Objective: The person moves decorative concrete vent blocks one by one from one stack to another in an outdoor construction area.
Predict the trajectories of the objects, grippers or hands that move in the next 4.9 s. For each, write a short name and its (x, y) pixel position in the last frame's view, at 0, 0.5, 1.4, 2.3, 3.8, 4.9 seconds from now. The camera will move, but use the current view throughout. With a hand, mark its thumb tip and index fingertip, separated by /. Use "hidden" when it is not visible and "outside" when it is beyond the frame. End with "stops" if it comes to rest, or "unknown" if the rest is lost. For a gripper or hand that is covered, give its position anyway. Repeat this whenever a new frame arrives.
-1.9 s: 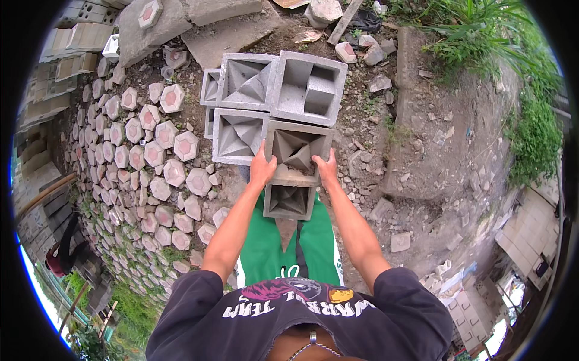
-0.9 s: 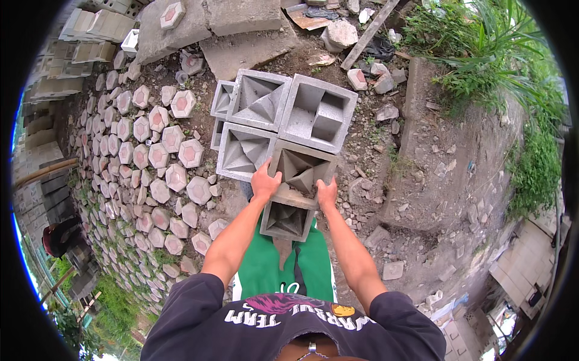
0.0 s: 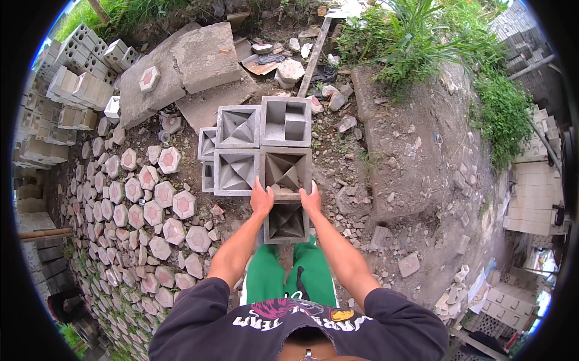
left hand: (269, 187)/(256, 176) (280, 241)/(281, 241) (372, 276)/(357, 278) (369, 326)/(357, 320) outside outside
right hand: (302, 188)/(314, 180) (305, 232)/(311, 225) (373, 283)/(371, 279) (361, 333)/(358, 328) outside outside

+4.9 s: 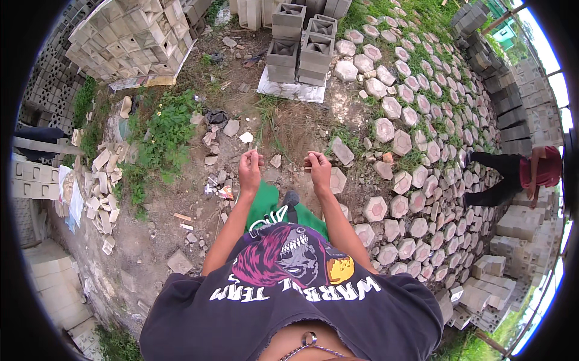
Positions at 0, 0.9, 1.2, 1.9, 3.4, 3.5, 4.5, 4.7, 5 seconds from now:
grey concrete vent block: (289, 19) (289, 19) (289, 19) (289, 19) (289, 19) (289, 19) (289, 25) (286, 32) (279, 41)
left hand: (254, 153)/(257, 153) (257, 67)/(258, 70) (269, 58)/(270, 62) (270, 6)/(271, 14) (277, 19)/(268, 22) (278, 18)/(268, 21) (279, 22)/(274, 27) (276, 27)/(270, 32) (267, 36)/(261, 42)
right hand: (311, 154)/(308, 153) (294, 73)/(293, 75) (302, 66)/(301, 68) (299, 14)/(297, 17) (305, 22)/(308, 27) (305, 21)/(308, 27) (297, 24)/(302, 27) (295, 32)/(301, 36) (291, 42)/(298, 49)

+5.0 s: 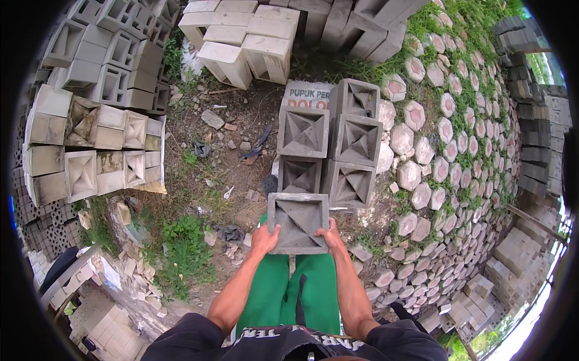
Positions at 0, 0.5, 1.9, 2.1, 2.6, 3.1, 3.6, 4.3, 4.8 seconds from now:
grey concrete vent block: (298, 223) (308, 251) (277, 275) (272, 281) (262, 292) (275, 304) (266, 321) (258, 350) (258, 357)
left hand: (280, 227)/(271, 225) (264, 262)/(265, 242) (206, 276)/(234, 258) (203, 285)/(229, 266) (209, 307)/(226, 286) (241, 328)/(247, 307) (249, 345)/(246, 326) outside/(253, 356) outside
right hand: (317, 232)/(324, 218) (335, 268)/(349, 238) unknown

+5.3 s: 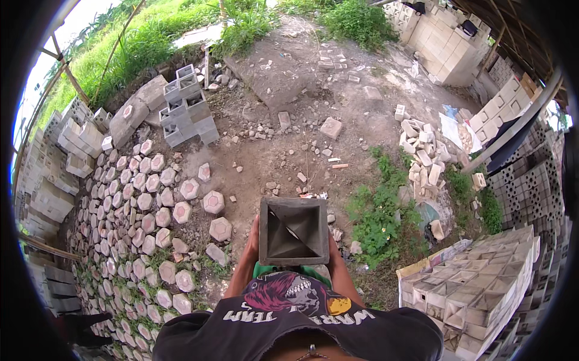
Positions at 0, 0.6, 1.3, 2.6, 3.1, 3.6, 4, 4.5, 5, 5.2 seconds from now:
grey concrete vent block: (294, 231) (273, 212) (252, 191) (228, 141) (216, 129) (209, 110) (208, 97) (200, 90) (193, 91) (193, 92)
left hand: (256, 216)/(275, 218) (233, 206)/(251, 207) (217, 188)/(234, 190) (200, 143)/(214, 142) (190, 132)/(202, 131) (187, 114)/(198, 114) (187, 102)/(198, 103) (182, 95)/(192, 98) (176, 92)/(185, 94) (177, 93)/(185, 95)
right hand: (328, 226)/(314, 225) (301, 204)/(290, 206) (277, 181)/(269, 185) (248, 128)/(242, 136) (233, 119)/(229, 125) (224, 97)/(220, 105) (221, 89)/(217, 94) (212, 79)/(208, 86) (205, 82)/(201, 89) (205, 84)/(201, 89)

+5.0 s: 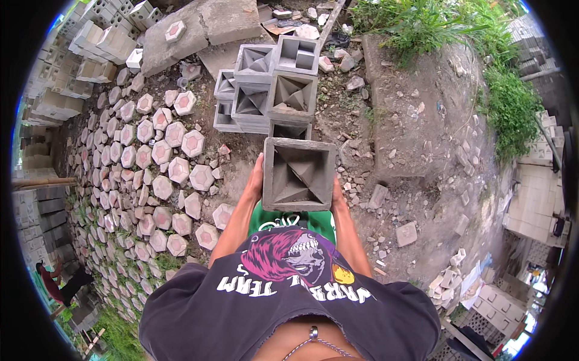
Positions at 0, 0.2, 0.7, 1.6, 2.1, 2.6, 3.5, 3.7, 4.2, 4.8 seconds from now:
grey concrete vent block: (299, 174) (298, 168) (305, 142) (298, 148) (293, 146) (290, 145) (289, 142) (295, 138) stops
left hand: (261, 153)/(278, 157) (262, 148)/(278, 153) (269, 129)/(284, 135) (267, 143)/(270, 153) (263, 141)/(268, 148) (264, 135)/(271, 140) (267, 136)/(255, 140) (280, 146)/(259, 141) (333, 169)/(329, 173) (357, 239)/(356, 233)
right hand: (332, 167)/(317, 166) (328, 162)/(314, 159) (331, 138)/(315, 139) (322, 151)/(310, 151) (318, 149)/(306, 151) (316, 149)/(305, 150) (304, 146)/(307, 151) (310, 151)/(308, 155) (342, 189)/(335, 188) (358, 261)/(345, 262)

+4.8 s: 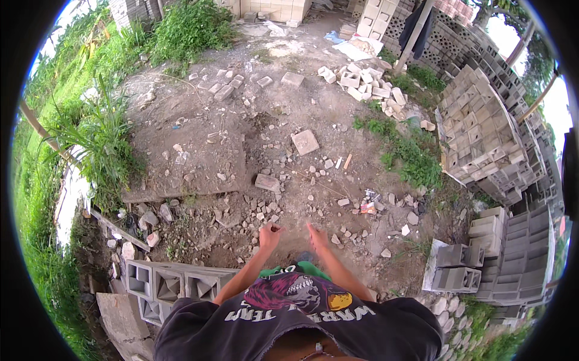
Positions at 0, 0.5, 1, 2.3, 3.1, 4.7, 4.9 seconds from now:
left hand: (285, 230)/(280, 232) (332, 217)/(323, 219) (365, 217)/(359, 214) (426, 254)/(420, 253) (464, 251)/(460, 249) (478, 274)/(475, 273) (482, 276)/(480, 275)
right hand: (309, 224)/(313, 236) (351, 219)/(349, 227) (375, 226)/(374, 232) (422, 271)/(415, 270) (453, 263)/(448, 262) (468, 286)/(464, 286) (470, 286)/(466, 286)

